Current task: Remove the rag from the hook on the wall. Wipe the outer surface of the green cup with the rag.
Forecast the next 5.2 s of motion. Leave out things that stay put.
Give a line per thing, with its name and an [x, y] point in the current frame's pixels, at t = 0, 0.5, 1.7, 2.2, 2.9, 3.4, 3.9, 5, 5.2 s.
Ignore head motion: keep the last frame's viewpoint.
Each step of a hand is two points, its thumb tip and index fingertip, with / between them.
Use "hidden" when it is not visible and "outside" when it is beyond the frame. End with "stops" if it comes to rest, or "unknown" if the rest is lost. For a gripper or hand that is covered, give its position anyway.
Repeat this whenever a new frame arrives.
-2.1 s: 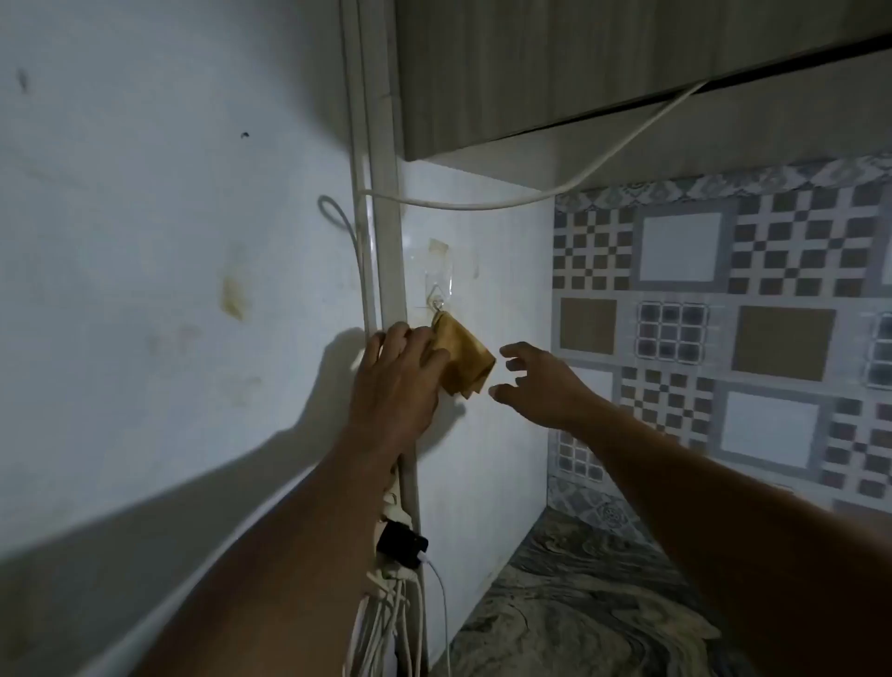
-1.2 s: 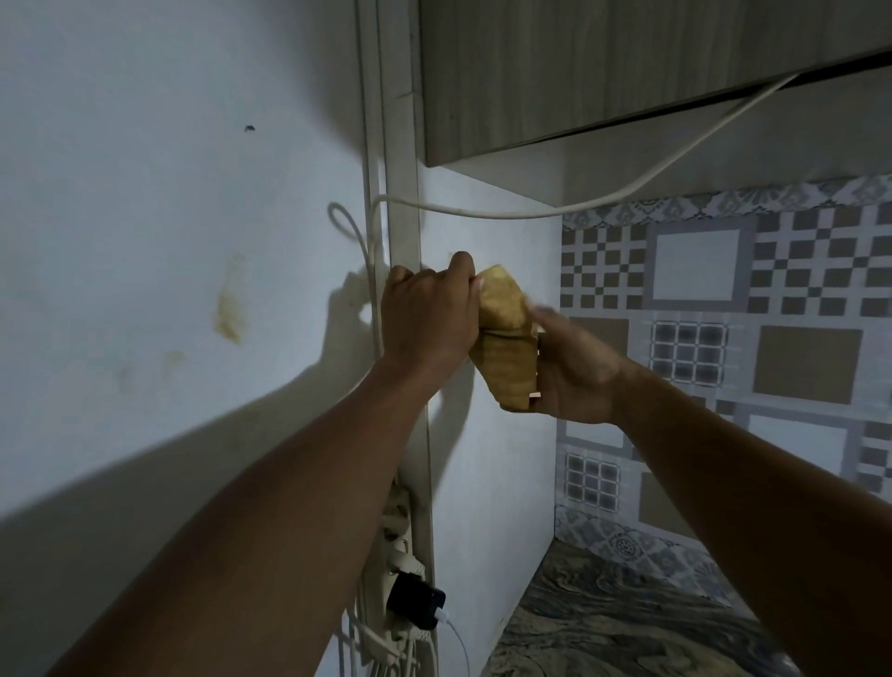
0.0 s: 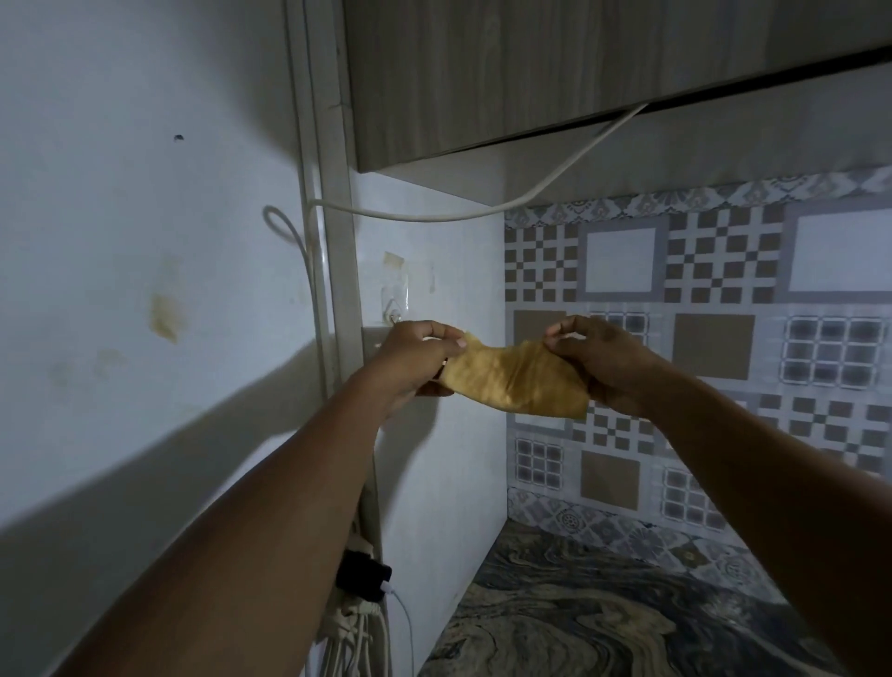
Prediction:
yellow-brown rag: [516, 378] [607, 419] outside outside outside outside outside outside outside
left hand: [464, 343]/[466, 343] [546, 384]/[559, 375] [869, 642]/[840, 600] outside outside outside outside outside outside
right hand: [551, 340]/[541, 344] [653, 393]/[630, 388] outside outside outside outside outside outside outside

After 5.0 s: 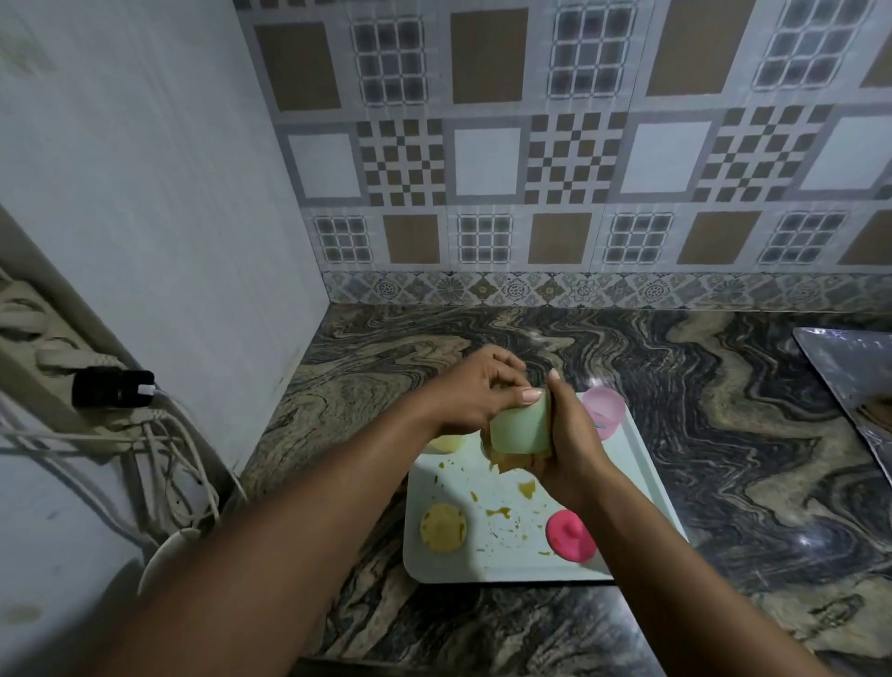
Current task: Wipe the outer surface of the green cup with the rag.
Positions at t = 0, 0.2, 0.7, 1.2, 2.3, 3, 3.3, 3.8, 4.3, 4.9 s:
yellow-brown rag: [510, 459] [510, 456] [496, 441] [494, 422] hidden hidden hidden hidden [508, 331] [515, 382]
translucent green cup: [520, 424] [513, 413] [496, 397] [498, 378] [496, 366] [504, 375] [502, 380] [497, 385] [480, 359] [490, 361]
left hand: [534, 390]/[535, 397] [507, 379]/[517, 383] [489, 371]/[496, 377] [499, 380]/[501, 376] [505, 380]/[491, 331] [500, 404]/[504, 339] [490, 404]/[503, 347] [491, 403]/[498, 352] [482, 363]/[476, 343] [503, 370]/[491, 331]
right hand: [549, 373]/[499, 401] [539, 380]/[487, 407] [522, 374]/[473, 394] [525, 359]/[480, 364] [524, 347]/[503, 336] [528, 352]/[505, 347] [526, 358]/[505, 353] [523, 363]/[503, 360] [513, 334]/[489, 337] [517, 351]/[497, 353]

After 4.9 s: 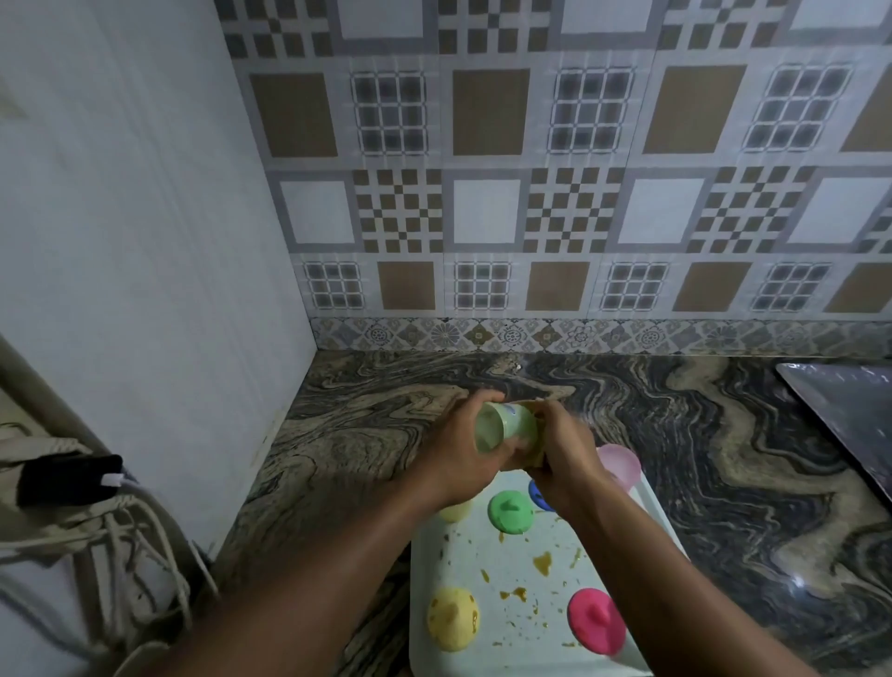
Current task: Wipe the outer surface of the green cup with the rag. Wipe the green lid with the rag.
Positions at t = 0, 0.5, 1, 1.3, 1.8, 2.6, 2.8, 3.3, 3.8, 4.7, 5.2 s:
yellow-brown rag: [532, 449] [533, 419] [508, 425] hidden hidden hidden [487, 426] [450, 366] [467, 449] [534, 430] [562, 436]
translucent green cup: [505, 427] [517, 397] [506, 382] [513, 387] [518, 396] [481, 418] [465, 421] [432, 405] [412, 474] [407, 506] [404, 524]
left hand: [521, 439]/[505, 394] [513, 429]/[513, 374] [493, 416]/[490, 359] [501, 412]/[485, 365] [503, 420]/[485, 371] [479, 430]/[467, 385] [454, 426]/[444, 393] [398, 392]/[423, 404] [416, 479]/[405, 444] [464, 476]/[457, 450] [510, 495]/[506, 485]
right hand: [532, 415]/[511, 417] [531, 365]/[497, 380] [505, 366]/[483, 369] [511, 367]/[492, 366] [510, 372]/[493, 374] [482, 390]/[462, 394] [481, 401]/[461, 409] [468, 366]/[444, 352] [481, 407]/[452, 434] [529, 422]/[519, 431] [568, 424]/[549, 436]

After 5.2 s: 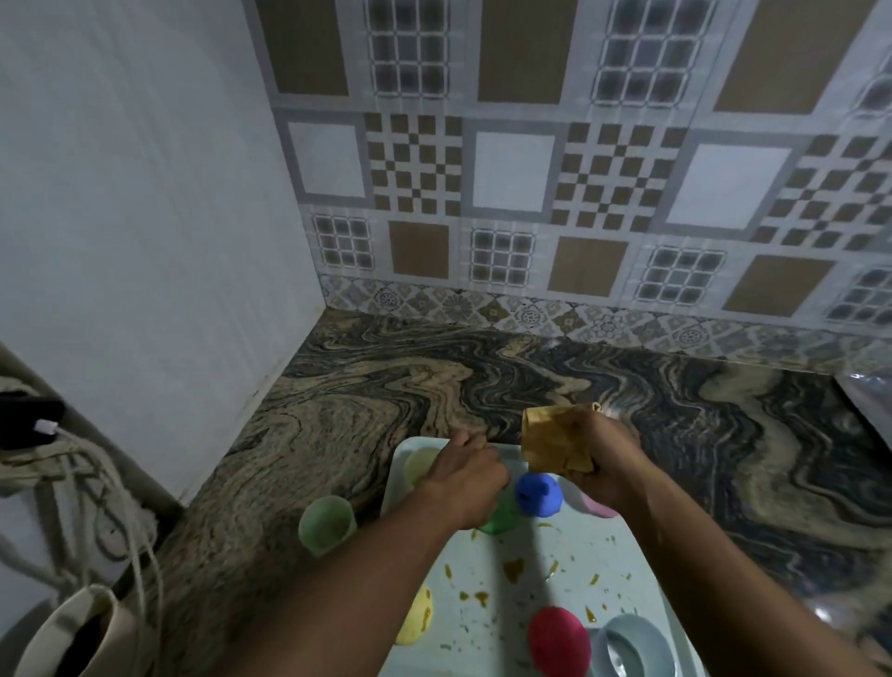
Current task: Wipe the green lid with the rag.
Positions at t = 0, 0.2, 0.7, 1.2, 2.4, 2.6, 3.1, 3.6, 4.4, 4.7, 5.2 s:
yellow-brown rag: [556, 440] [550, 447] [522, 426] [525, 409] [502, 419] [504, 429] [485, 432] [480, 431] [475, 420] [462, 399] [461, 411]
green lid: [499, 514] [499, 510] [491, 420] [468, 387] [476, 401] [484, 418] [461, 412] [456, 415] [461, 394] [444, 370] [448, 383]
left hand: [489, 494]/[488, 482] [490, 488]/[484, 489] [490, 402]/[483, 395] [461, 386]/[451, 384] [481, 368]/[482, 388] [485, 391]/[485, 406] [482, 345]/[477, 379] [461, 338]/[453, 371] [433, 333]/[448, 372] [388, 326]/[414, 360] [394, 331]/[420, 364]
right hand: [565, 428]/[542, 437] [556, 435]/[539, 435] [521, 436]/[498, 403] [537, 383]/[507, 381] [500, 383]/[491, 387] [494, 387]/[488, 394] [471, 373]/[469, 387] [464, 378]/[463, 392] [480, 367]/[469, 383] [466, 351]/[453, 367] [468, 362]/[441, 379]

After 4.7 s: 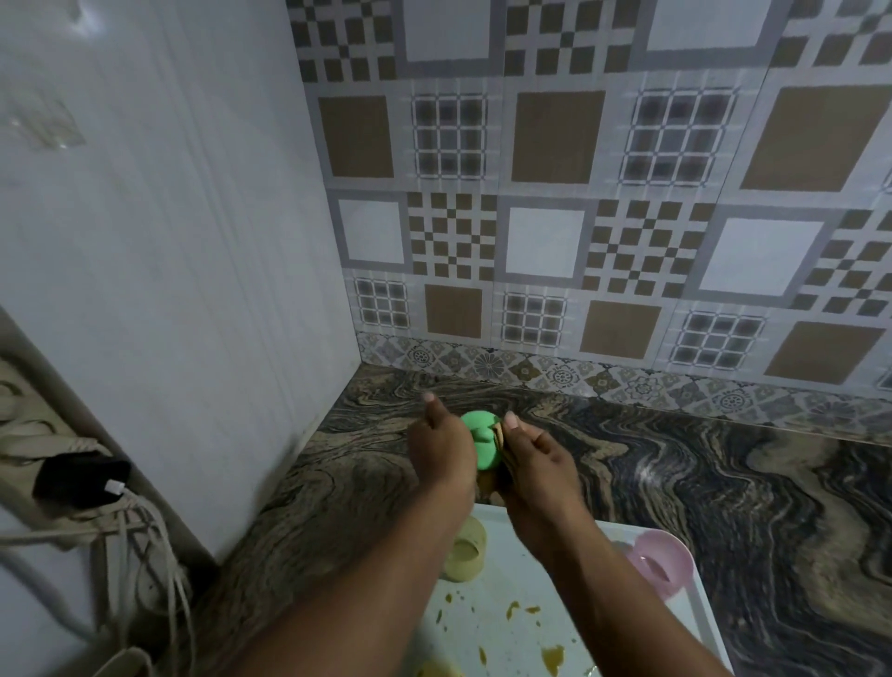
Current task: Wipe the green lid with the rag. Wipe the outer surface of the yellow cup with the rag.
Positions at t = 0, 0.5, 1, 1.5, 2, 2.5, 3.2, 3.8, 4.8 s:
yellow-brown rag: [498, 468] [497, 479] [485, 483] [498, 472] [510, 463] [485, 505] [461, 560] [477, 569] [554, 530]
green lid: [481, 438] [484, 451] [470, 455] [484, 451] [484, 469] [376, 537] [314, 620] [325, 625] hidden
translucent yellow cup: [464, 550] [464, 550] [464, 550] [464, 550] [464, 550] [464, 550] [464, 550] [464, 550] [488, 532]
left hand: [426, 391]/[449, 423] [431, 396]/[455, 428] [426, 399]/[444, 430] [436, 391]/[459, 424] [491, 450]/[490, 433] [399, 504]/[388, 498] [364, 581]/[356, 573] [370, 582]/[354, 576] [488, 526]/[473, 539]
right hand: [502, 419]/[488, 433] [503, 429]/[477, 445] [493, 440]/[472, 449] [507, 424]/[498, 437] [514, 430]/[496, 448] [504, 465]/[474, 478] [470, 515]/[458, 526] [509, 509]/[460, 537] [568, 492]/[540, 507]

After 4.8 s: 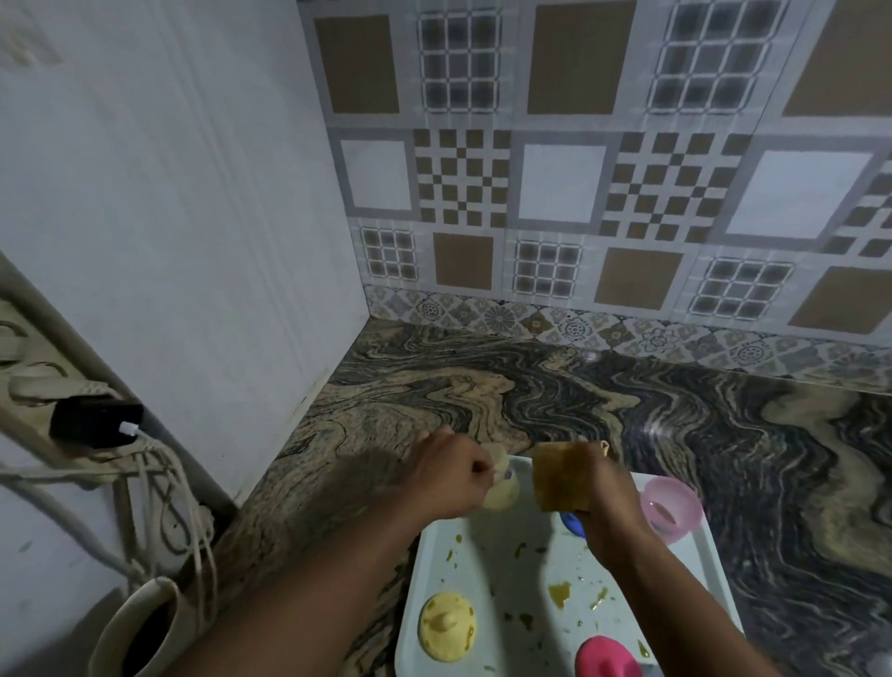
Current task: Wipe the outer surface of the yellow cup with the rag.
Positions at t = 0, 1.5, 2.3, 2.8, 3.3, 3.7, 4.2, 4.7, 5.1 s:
yellow-brown rag: [564, 475] [541, 495] [553, 462] [563, 475] hidden hidden hidden hidden hidden
translucent yellow cup: [498, 479] [536, 454] [533, 425] [537, 438] [536, 428] [526, 428] stops
left hand: [498, 470]/[483, 483] [542, 430]/[550, 429] [556, 406]/[533, 377] [549, 459]/[555, 402] [557, 453]/[546, 398] [539, 459]/[532, 393] [525, 463]/[530, 397] [544, 444]/[525, 386] [535, 453]/[528, 385]
right hand: [580, 438]/[551, 453] [545, 428]/[501, 445] [572, 389]/[545, 419] [567, 412]/[540, 415] [569, 406]/[544, 398] [563, 400]/[535, 393] [560, 400]/[531, 397] [564, 393]/[536, 394] [566, 391]/[536, 392]

